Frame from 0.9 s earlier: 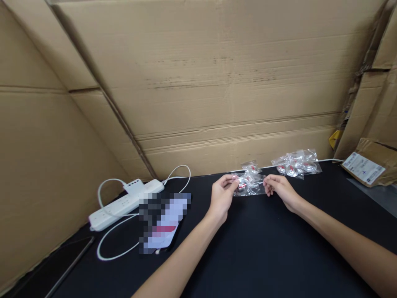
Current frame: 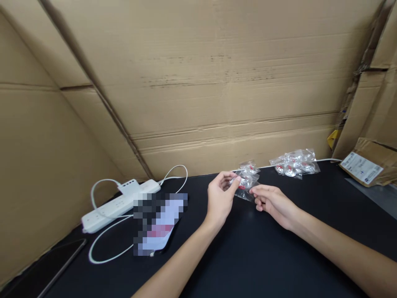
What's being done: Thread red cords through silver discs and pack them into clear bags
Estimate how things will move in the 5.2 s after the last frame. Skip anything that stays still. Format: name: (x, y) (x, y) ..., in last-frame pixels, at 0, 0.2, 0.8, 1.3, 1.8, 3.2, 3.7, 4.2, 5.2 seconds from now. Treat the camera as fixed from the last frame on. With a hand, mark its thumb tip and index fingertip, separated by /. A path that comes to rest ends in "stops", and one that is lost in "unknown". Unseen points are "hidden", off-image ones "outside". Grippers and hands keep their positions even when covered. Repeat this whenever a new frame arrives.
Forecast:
clear plastic bag: (244, 189) (245, 189) (244, 190) (237, 192) (213, 185) stops
silver disc: (244, 185) (243, 189) (252, 192) (260, 187) (263, 187) (253, 194) (252, 196) (252, 193) (243, 190)
red cord loop: hidden hidden hidden hidden hidden (254, 196) (254, 198) (254, 195) (242, 190)
left hand: (241, 178)/(237, 177) (240, 177)/(239, 178) (245, 181)/(244, 180) (237, 181)/(236, 186) (209, 192)/(205, 185) (252, 191)/(251, 194) (252, 191)/(250, 195) (252, 191)/(250, 193) (247, 190)/(244, 189)
right hand: (252, 190)/(253, 193) (254, 190)/(252, 192) (252, 191)/(256, 193) (253, 190)/(259, 190) (256, 186)/(263, 189) unknown

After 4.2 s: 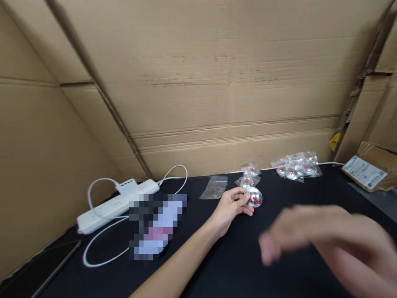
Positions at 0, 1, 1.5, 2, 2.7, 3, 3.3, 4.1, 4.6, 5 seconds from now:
silver disc: (254, 197) (244, 193) (253, 198) (255, 202) (247, 202) stops
silver disc: hidden (266, 191) hidden hidden (266, 193) (266, 193) (265, 190) (262, 198) (260, 202) (261, 196)
red cord loop: (256, 199) (244, 194) (256, 200) (257, 204) (271, 180) hidden hidden hidden hidden hidden
red cord loop: hidden (267, 192) hidden hidden (265, 194) (265, 194) (265, 191) (263, 199) (261, 197) (260, 195)
left hand: (254, 195)/(252, 197) (248, 194)/(246, 192) (260, 202)/(258, 198) (258, 200)/(258, 203) (244, 201)/(249, 202) (242, 201)/(243, 195) (243, 200)/(243, 196) (248, 201)/(250, 205) (261, 212)/(265, 201) (263, 216)/(266, 201)

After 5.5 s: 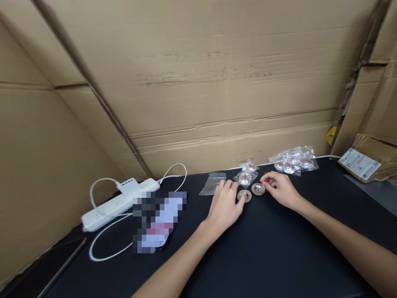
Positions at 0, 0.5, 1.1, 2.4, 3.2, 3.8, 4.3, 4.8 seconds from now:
silver disc: (244, 196) (241, 192) (243, 188) (254, 190) (255, 189) (253, 193) stops
red cord loop: (265, 181) (266, 177) (257, 186) (255, 189) (253, 188) (260, 191) stops
left hand: (245, 193)/(244, 188) (238, 191)/(240, 191) (243, 187)/(246, 186) (259, 194)/(255, 188) (257, 198)/(255, 188) (255, 192)/(254, 191) (256, 193)/(254, 194) (251, 195)/(253, 198)
right hand: (264, 183)/(261, 184) (265, 188)/(264, 191) (260, 191)/(255, 185) (255, 191)/(254, 191) (253, 191)/(256, 192) (257, 191)/(252, 195) (255, 192)/(252, 195) (251, 194)/(253, 194)

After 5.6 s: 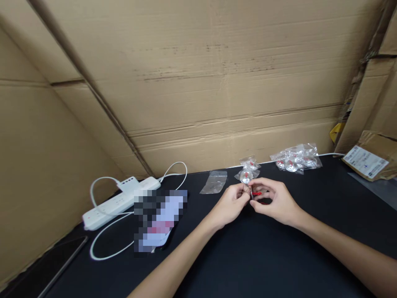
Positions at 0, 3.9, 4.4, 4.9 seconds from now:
silver disc: (251, 193) (244, 192) (244, 191) (241, 190)
red cord loop: (257, 194) (243, 192) (243, 190) (239, 190)
left hand: (251, 195)/(250, 199) (239, 195)/(242, 197) (240, 194)/(243, 197) (236, 192)/(239, 195)

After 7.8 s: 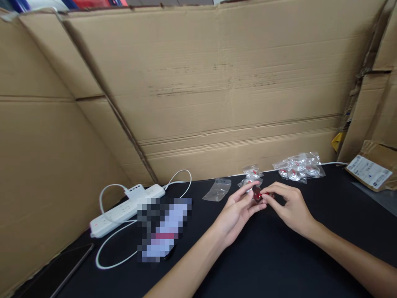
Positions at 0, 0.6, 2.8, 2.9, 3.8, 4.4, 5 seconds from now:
silver disc: (257, 194) (260, 198) (269, 182) (269, 185) (265, 191) stops
red cord loop: (259, 196) (263, 197) (270, 186) (270, 189) (266, 193) (263, 196) (262, 194)
right hand: (265, 196)/(260, 195) (265, 197)/(261, 199) (271, 183)/(271, 187) (270, 184)/(270, 187) unknown

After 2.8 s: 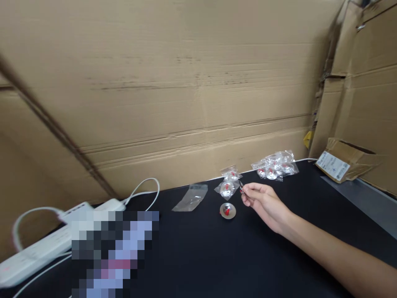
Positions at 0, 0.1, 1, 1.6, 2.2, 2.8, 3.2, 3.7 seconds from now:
silver disc: (242, 189) (243, 191) (239, 198) (236, 203) (237, 201) (235, 205) (235, 204) (247, 194)
red cord loop: (243, 193) (243, 196) (239, 201) (237, 204) (236, 202) hidden hidden hidden

